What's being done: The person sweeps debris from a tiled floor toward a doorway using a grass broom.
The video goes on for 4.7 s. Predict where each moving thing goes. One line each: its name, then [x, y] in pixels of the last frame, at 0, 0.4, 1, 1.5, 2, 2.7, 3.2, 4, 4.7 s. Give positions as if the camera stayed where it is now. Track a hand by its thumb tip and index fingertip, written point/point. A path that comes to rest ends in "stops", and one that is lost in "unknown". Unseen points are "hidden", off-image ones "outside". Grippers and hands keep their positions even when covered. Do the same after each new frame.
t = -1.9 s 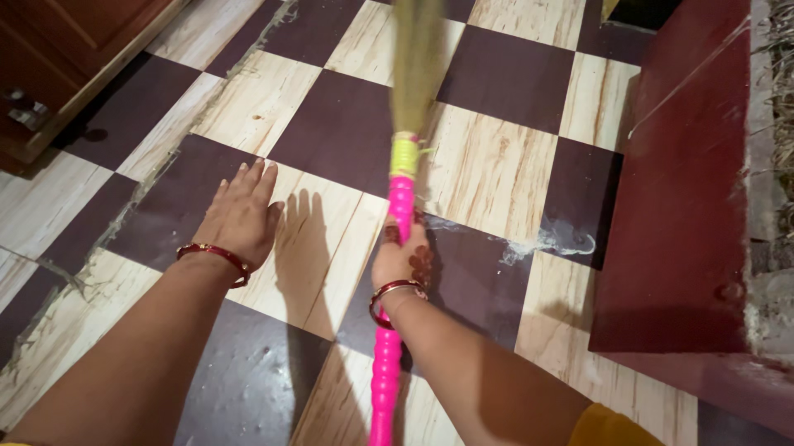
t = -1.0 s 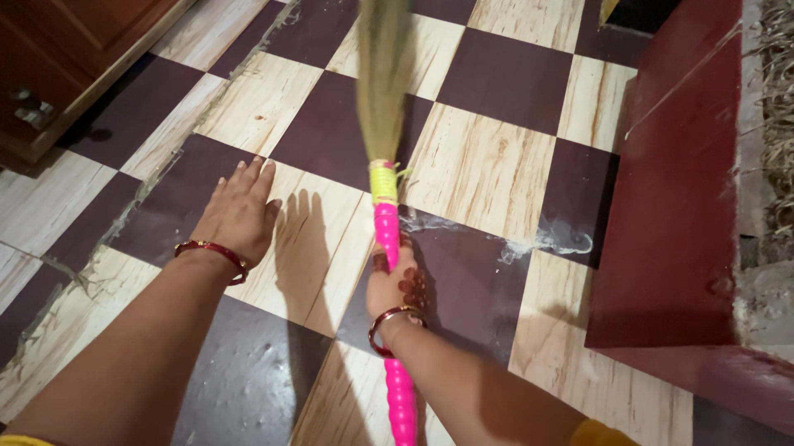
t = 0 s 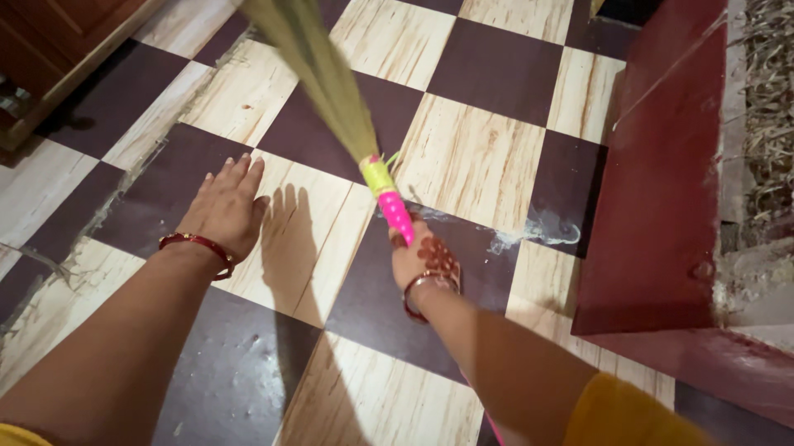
grass broom with pink handle: [376, 176] [314, 201] [378, 177] [307, 196] [330, 200] [301, 201] [339, 187] [313, 206] [360, 174]
right hand: [395, 232]/[404, 224] [348, 265]/[361, 244] [394, 229]/[408, 220] [336, 258]/[352, 242] [362, 256]/[376, 243] [331, 258]/[345, 234] [369, 240]/[379, 225] [348, 259]/[360, 240] [375, 232]/[389, 221]

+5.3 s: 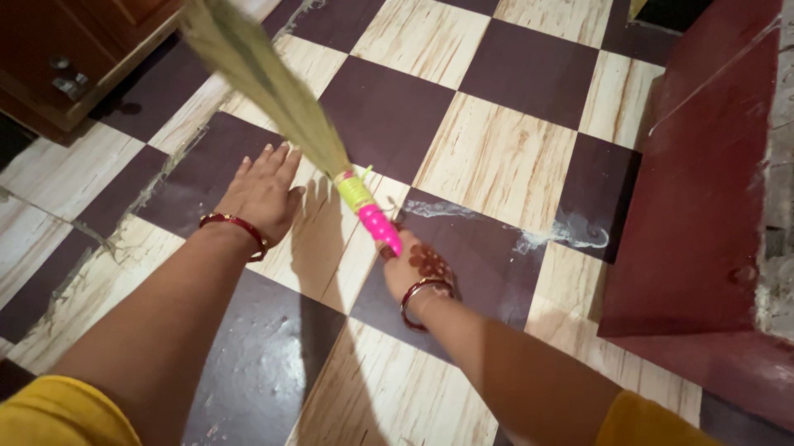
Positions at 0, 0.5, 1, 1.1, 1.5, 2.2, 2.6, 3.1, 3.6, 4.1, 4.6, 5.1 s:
grass broom with pink handle: [355, 193] [394, 158] [346, 214] [356, 211] [404, 178] [352, 217] [409, 178] [343, 216] [404, 191] [469, 173] [439, 187] [437, 176]
left hand: [298, 189]/[293, 148] [298, 187]/[291, 147] [304, 188]/[298, 146] [302, 190]/[297, 148] [299, 188]/[293, 149] [302, 189]/[297, 148] [302, 188]/[295, 149] [311, 186]/[307, 143] [305, 186]/[300, 146] [306, 190]/[299, 148] [318, 190]/[310, 150] [318, 192]/[312, 152]
right hand: [384, 247]/[393, 232] [406, 213]/[418, 205] [378, 266]/[388, 250] [388, 264]/[400, 250] [418, 230]/[430, 228] [384, 270]/[395, 257] [418, 233]/[428, 230] [367, 270]/[379, 252] [420, 246]/[433, 243] [450, 229]/[460, 229] [431, 249]/[439, 239] [425, 237]/[438, 230]

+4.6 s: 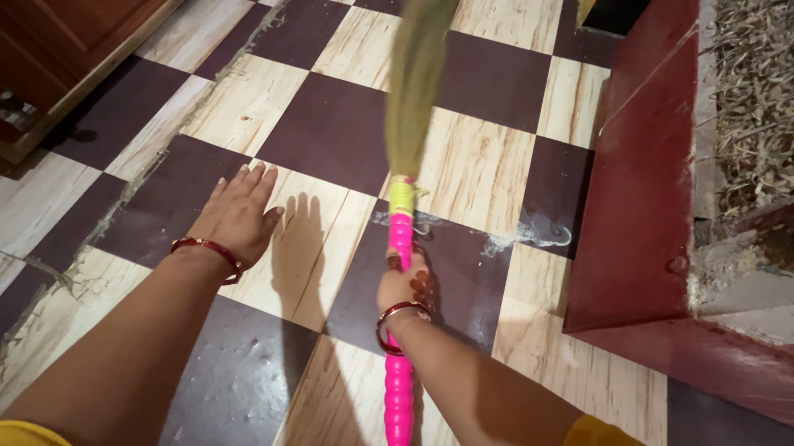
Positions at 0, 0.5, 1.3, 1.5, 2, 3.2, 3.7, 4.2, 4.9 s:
grass broom with pink handle: [402, 197] [398, 186] [366, 192] [400, 181] [385, 197] [311, 151] [389, 152] [306, 164] [403, 168]
left hand: [280, 208]/[270, 169] [280, 210]/[272, 170] [272, 218]/[264, 172] [269, 217]/[260, 171] [271, 217]/[262, 172] [294, 221]/[282, 182] [287, 218]/[275, 182] [288, 213]/[274, 177] [286, 212]/[271, 175]
right hand: [398, 259]/[406, 248] [390, 248]/[404, 239] [370, 249]/[382, 239] [390, 244]/[405, 238] [379, 253]/[390, 248] [313, 201]/[321, 197] [367, 204]/[378, 202] [311, 213]/[319, 211] [377, 216]/[391, 213]

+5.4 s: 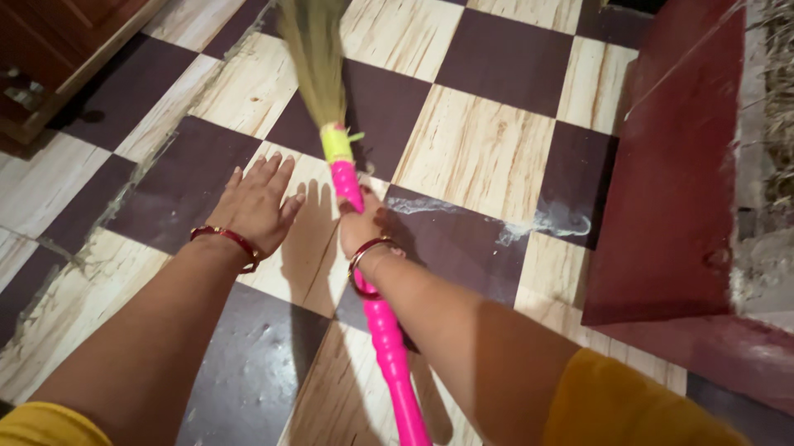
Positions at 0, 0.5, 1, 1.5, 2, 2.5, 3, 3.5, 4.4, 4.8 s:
grass broom with pink handle: [336, 144] [454, 143] [368, 152] [323, 191] [365, 152] [328, 94] [305, 63] [317, 66] [396, 60] [383, 94]
left hand: [302, 195]/[288, 158] [292, 197]/[279, 159] [296, 196]/[284, 157] [288, 195]/[277, 157] [285, 184]/[272, 145] [310, 149]/[297, 103] [262, 71]/[242, 17] [293, 92]/[287, 54] [337, 88]/[333, 57] [335, 87]/[331, 58]
right hand: [343, 199]/[357, 187] [426, 192]/[439, 193] [367, 207]/[378, 196] [343, 255]/[357, 231] [382, 209]/[395, 202] [330, 145]/[351, 150] [292, 106]/[317, 117] [321, 110]/[349, 117] [381, 105]/[397, 114] [355, 119]/[368, 137]

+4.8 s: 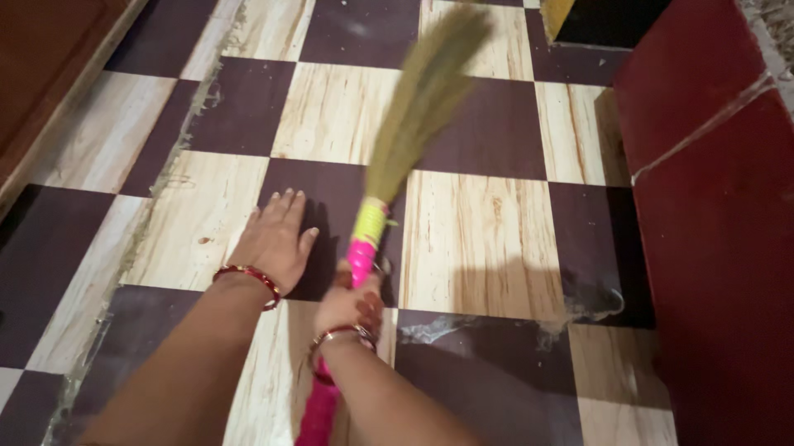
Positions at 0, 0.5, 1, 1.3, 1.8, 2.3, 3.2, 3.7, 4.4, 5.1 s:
grass broom with pink handle: [370, 222] [299, 165] [359, 183] [367, 157] [387, 200] [388, 171] [378, 151] [367, 178] [332, 173] [327, 104]
left hand: [310, 228]/[295, 190] [297, 222]/[285, 182] [302, 203]/[290, 166] [306, 200]/[295, 161] [306, 205]/[295, 166] [311, 197]/[297, 157] [315, 196]/[303, 156] [338, 201]/[327, 163] [321, 181]/[305, 137] [278, 104]/[273, 50]
right hand: [346, 264]/[362, 272] [301, 221]/[323, 225] [372, 226]/[389, 228] [370, 210]/[389, 210] [403, 243]/[419, 244] [394, 225]/[413, 224] [392, 206]/[412, 201] [388, 221]/[408, 216] [348, 208]/[372, 204] [333, 152]/[357, 152]

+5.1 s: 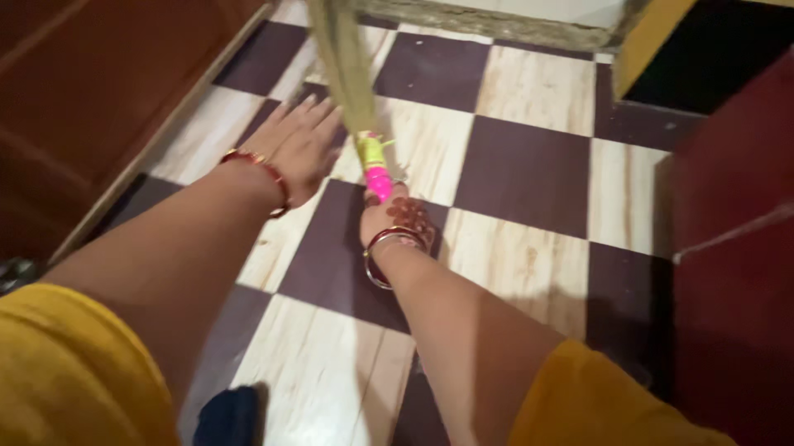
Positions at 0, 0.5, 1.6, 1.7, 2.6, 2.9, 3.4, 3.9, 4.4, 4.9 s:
grass broom with pink handle: [371, 151] [379, 173] [428, 139] [435, 129] [479, 153] [453, 132] [458, 160] [437, 112] [407, 130] [419, 147]
left hand: [329, 150]/[333, 104] [391, 137]/[393, 103] [436, 113]/[438, 83] [434, 111]/[438, 82] [443, 140]/[448, 113] [443, 143]/[445, 115] [434, 139]/[434, 111] [426, 115]/[427, 83] [405, 125]/[404, 97] [405, 122]/[403, 96]
right hand: [369, 194]/[390, 194] [395, 199]/[413, 194] [431, 165]/[448, 165] [434, 159]/[453, 157] [457, 179]/[468, 198] [435, 158]/[443, 175] [437, 187]/[446, 203] [415, 148]/[427, 161] [390, 159]/[402, 174] [406, 177]/[415, 190]

